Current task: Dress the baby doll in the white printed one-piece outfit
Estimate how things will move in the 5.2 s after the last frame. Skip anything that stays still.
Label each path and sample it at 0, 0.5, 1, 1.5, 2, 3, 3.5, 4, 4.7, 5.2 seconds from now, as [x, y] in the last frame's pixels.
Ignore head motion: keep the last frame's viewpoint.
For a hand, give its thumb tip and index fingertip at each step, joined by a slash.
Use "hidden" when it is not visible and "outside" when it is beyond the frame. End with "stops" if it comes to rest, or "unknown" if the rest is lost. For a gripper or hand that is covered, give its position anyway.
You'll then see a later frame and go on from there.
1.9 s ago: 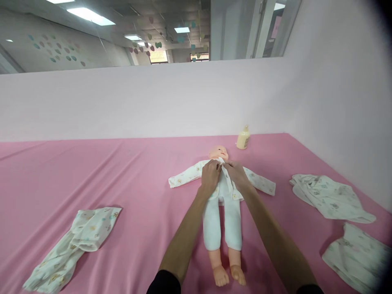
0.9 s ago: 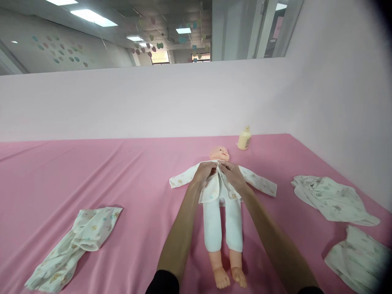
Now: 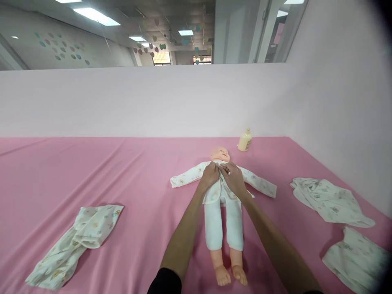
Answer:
left hand: [217, 166]/[218, 170] [218, 165]/[219, 170] [217, 177]/[217, 175] [204, 184]/[208, 179] [215, 181]/[218, 181] [221, 180]/[223, 187] [219, 183]/[222, 186] [218, 179]/[216, 187] [221, 180]/[217, 188] [220, 197]/[217, 195]
right hand: [221, 167]/[218, 167] [221, 167]/[218, 169] [225, 185]/[221, 173] [236, 185]/[228, 183] [233, 178]/[230, 184] [227, 180]/[231, 189] [221, 180]/[218, 184] [222, 186]/[215, 181] [223, 191]/[216, 181] [234, 204]/[228, 188]

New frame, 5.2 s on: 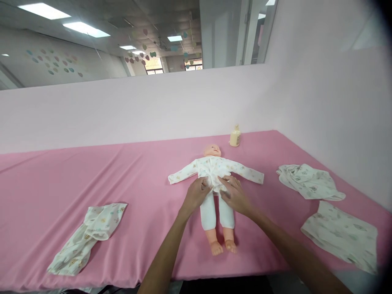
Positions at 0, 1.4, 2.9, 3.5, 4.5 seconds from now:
white printed baby pants: [88, 234] [88, 234] [171, 211] [219, 232] [215, 206]
left hand: [211, 185]/[209, 185] [205, 196]/[208, 192] [162, 218]/[146, 209] [164, 209]/[139, 206] [204, 173]/[211, 180]
right hand: [224, 190]/[218, 178] [230, 200]/[226, 196] [237, 238]/[235, 221] [272, 181]/[267, 177] [237, 181]/[234, 178]

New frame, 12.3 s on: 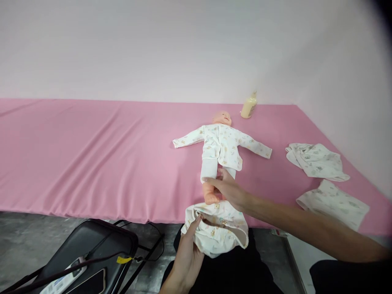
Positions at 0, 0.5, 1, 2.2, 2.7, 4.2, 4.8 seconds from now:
white printed baby pants: [217, 229] [219, 224] [219, 226] [218, 219] [215, 217] [213, 205] [213, 204]
left hand: [202, 216]/[204, 208] [205, 210]/[209, 201] [199, 205]/[209, 195] [208, 197]/[213, 189] [203, 194]/[209, 186] [199, 195]/[207, 184] [200, 197]/[205, 183]
right hand: [206, 179]/[211, 174] [207, 177]/[211, 170] [207, 180]/[214, 167] [211, 215]/[210, 206] [216, 200]/[216, 199] [216, 211]/[210, 189] [218, 199]/[214, 198]

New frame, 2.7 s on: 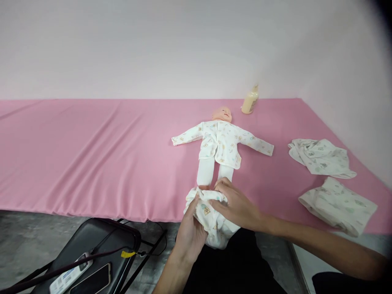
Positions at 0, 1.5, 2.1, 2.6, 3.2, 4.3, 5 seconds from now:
white printed baby pants: [213, 218] [210, 206] [210, 205] [205, 205] [199, 202] [205, 202] [211, 203]
baby doll: [217, 162] [215, 160] [212, 160] [211, 159] [211, 158] [207, 156] [215, 158]
left hand: [200, 194]/[206, 186] [196, 195]/[205, 184] [197, 198]/[202, 183] [196, 196]/[200, 184] [196, 198]/[202, 187] [199, 205]/[205, 197] [196, 199]/[186, 190]
right hand: [213, 201]/[213, 200] [213, 212]/[208, 189] [216, 199]/[212, 198] [210, 199]/[207, 192] [206, 216]/[202, 203] [209, 195]/[210, 193] [210, 189]/[205, 184]

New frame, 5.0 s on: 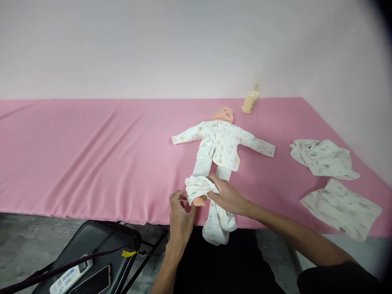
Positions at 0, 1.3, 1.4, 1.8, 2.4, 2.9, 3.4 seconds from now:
white printed baby pants: [211, 206] [218, 209] [218, 209] [234, 217] [229, 203] [227, 201] [228, 196]
baby doll: [216, 162] [235, 158] stops
left hand: [197, 201]/[186, 192] [215, 208]/[219, 191] [231, 213]/[231, 200] [221, 188]/[214, 195] [221, 160]/[209, 169] [218, 157]/[207, 167] [216, 161]/[208, 170]
right hand: [211, 191]/[206, 187] [230, 221]/[233, 215] [229, 222]/[237, 223] [244, 200]/[248, 212] [227, 163]/[218, 159] [220, 168]/[215, 165] [225, 160]/[219, 154]

